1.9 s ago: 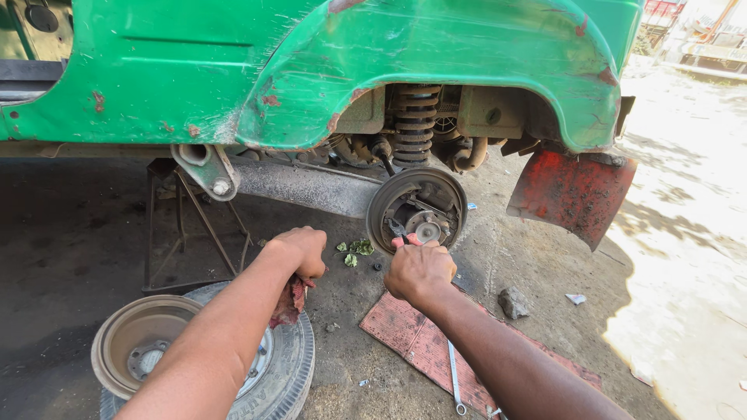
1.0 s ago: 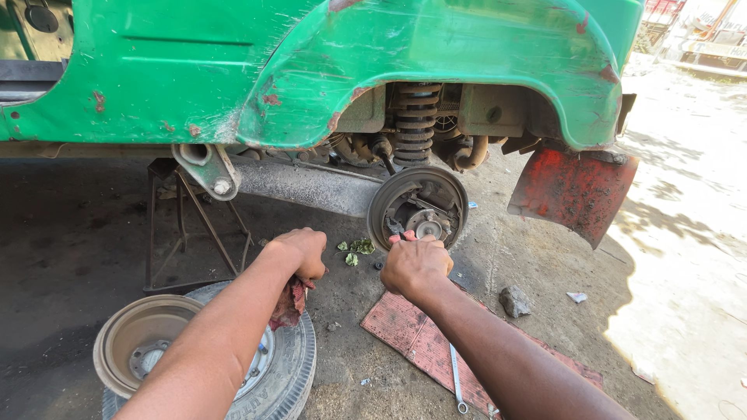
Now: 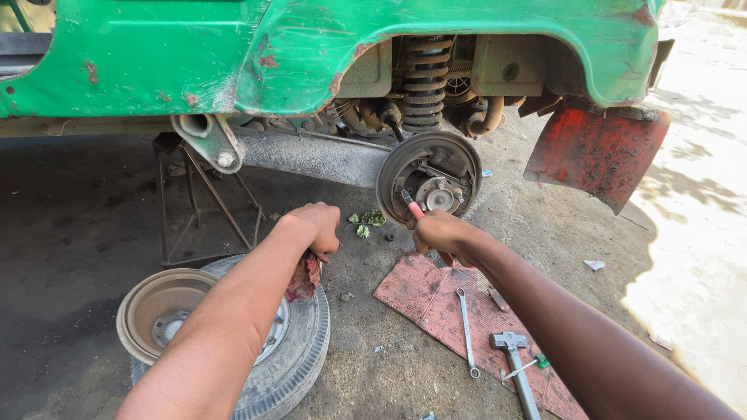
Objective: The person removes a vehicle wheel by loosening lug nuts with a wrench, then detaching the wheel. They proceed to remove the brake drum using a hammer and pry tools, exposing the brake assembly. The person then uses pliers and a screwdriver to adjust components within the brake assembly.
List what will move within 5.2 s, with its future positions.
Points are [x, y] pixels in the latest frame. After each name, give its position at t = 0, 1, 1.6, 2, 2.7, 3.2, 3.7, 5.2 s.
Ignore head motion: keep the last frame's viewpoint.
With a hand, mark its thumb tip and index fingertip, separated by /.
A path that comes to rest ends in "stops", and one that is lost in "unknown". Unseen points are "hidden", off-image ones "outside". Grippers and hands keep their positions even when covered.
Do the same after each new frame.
red-handled pliers: [414, 209] [422, 226] [424, 228] [450, 269] [469, 315] [479, 341] stops
red checked rag: [305, 278] [308, 278] [306, 282] [314, 280] [378, 261] [371, 255] [363, 249] [360, 255]
large green-handled screwdriver: [528, 365] [528, 365] [528, 365] [528, 365] [528, 365] [533, 359] [521, 287] [503, 310]
left hand: [327, 249]/[328, 236] [327, 251]/[328, 241] [325, 252]/[327, 241] [334, 248]/[335, 243] [407, 207]/[383, 214] [397, 203]/[380, 214] stops
right hand: [423, 244]/[420, 245] [434, 257]/[414, 234] [441, 260]/[420, 256] [475, 279]/[458, 280] [500, 326]/[489, 309] [524, 379]/[525, 376] [486, 257]/[485, 266] [466, 291]/[457, 282]

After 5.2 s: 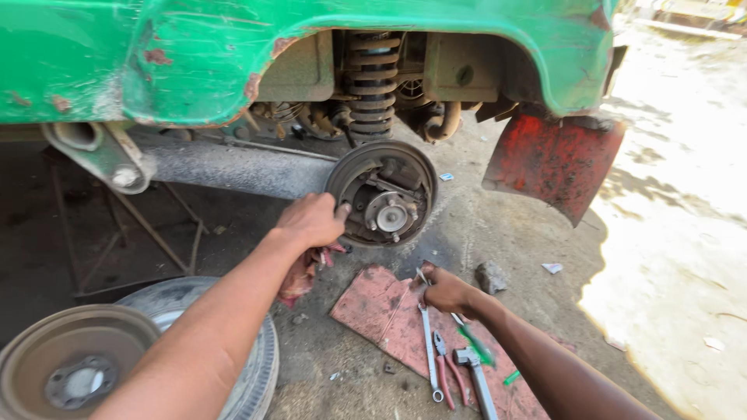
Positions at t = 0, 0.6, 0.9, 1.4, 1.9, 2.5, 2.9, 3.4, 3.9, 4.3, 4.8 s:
red checked rag: [303, 273] [289, 276] [281, 293] [252, 296] [249, 296] [302, 264] [316, 242] [271, 231] [269, 231] [274, 240] hidden
large green-handled screwdriver: [462, 328] outside outside outside [380, 353] [406, 161] [354, 137] hidden hidden hidden [292, 172]
left hand: [346, 207]/[326, 217] [335, 219]/[318, 220] [331, 239]/[314, 240] [302, 245]/[287, 242] [304, 245]/[288, 241] [346, 199]/[325, 193] [336, 200]/[326, 198] [336, 201]/[328, 194] [327, 204]/[328, 201] [331, 209]/[331, 203] [332, 173]/[325, 163]
right hand: [427, 300]/[418, 290] [404, 391]/[393, 382] outside outside/[403, 417] [395, 329]/[382, 325] [436, 178]/[428, 162] [403, 145]/[409, 146] [343, 142]/[350, 134] [328, 169]/[329, 150] [336, 183]/[341, 183] [288, 167]/[296, 168]

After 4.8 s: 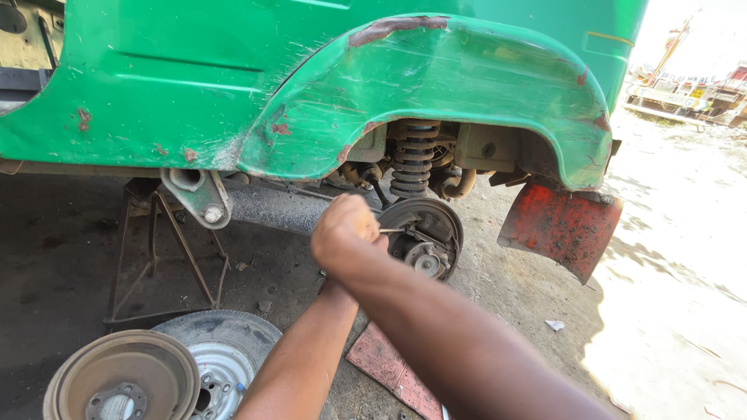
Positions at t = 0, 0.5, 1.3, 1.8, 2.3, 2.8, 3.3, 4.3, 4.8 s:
red checked rag: hidden hidden [324, 284] [325, 280] [329, 285] [370, 293] [350, 319] [358, 321] [357, 320]
large green-handled screwdriver: [388, 231] [390, 229] [396, 232] [398, 226] [414, 234] [430, 242] [447, 250] [454, 247] [450, 311]
left hand: [383, 230]/[378, 222] [382, 224]/[370, 236] [380, 238]/[380, 242] [377, 243]/[379, 241] [388, 252]/[382, 249] [383, 263]/[373, 250] [396, 259]/[375, 264] [400, 267]/[375, 258] [398, 267]/[375, 260]
right hand: [354, 223]/[359, 224] [355, 226]/[359, 226] [355, 233]/[359, 230] [355, 241]/[357, 238] [372, 247]/[375, 246] [409, 262]/[414, 272] [467, 265]/[451, 251] [469, 274]/[464, 256] [455, 312]/[449, 302]

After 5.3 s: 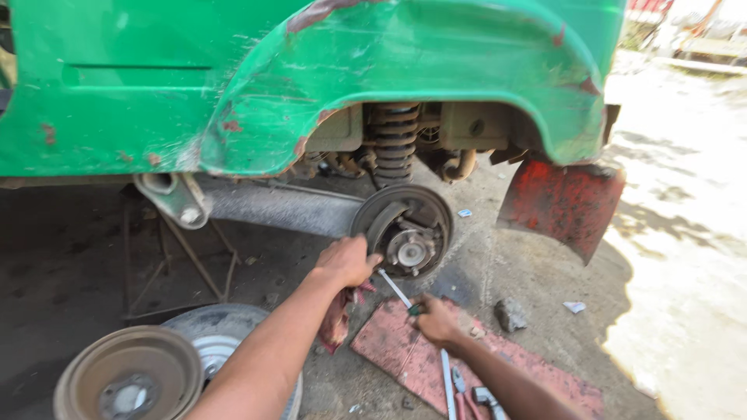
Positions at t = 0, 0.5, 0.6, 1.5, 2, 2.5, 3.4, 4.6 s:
red checked rag: [340, 316] [337, 317] [338, 314] [297, 264] [330, 331] [333, 328] [339, 312] [354, 292]
large green-handled screwdriver: [406, 301] [391, 294] [392, 291] [284, 288] [411, 339] [373, 324] [485, 281] [462, 240]
left hand: [380, 261]/[360, 251] [380, 260]/[361, 249] [380, 261]/[360, 253] [385, 261]/[363, 257] [384, 262]/[360, 245] [383, 262]/[358, 246] [390, 262]/[364, 251] [395, 240]/[366, 226]
right hand: [413, 322]/[408, 308] [390, 300]/[384, 289] [388, 299]/[382, 288] [271, 311]/[273, 301] [400, 348]/[401, 344] [358, 329]/[364, 328] [460, 285]/[465, 290] [440, 241]/[445, 254]

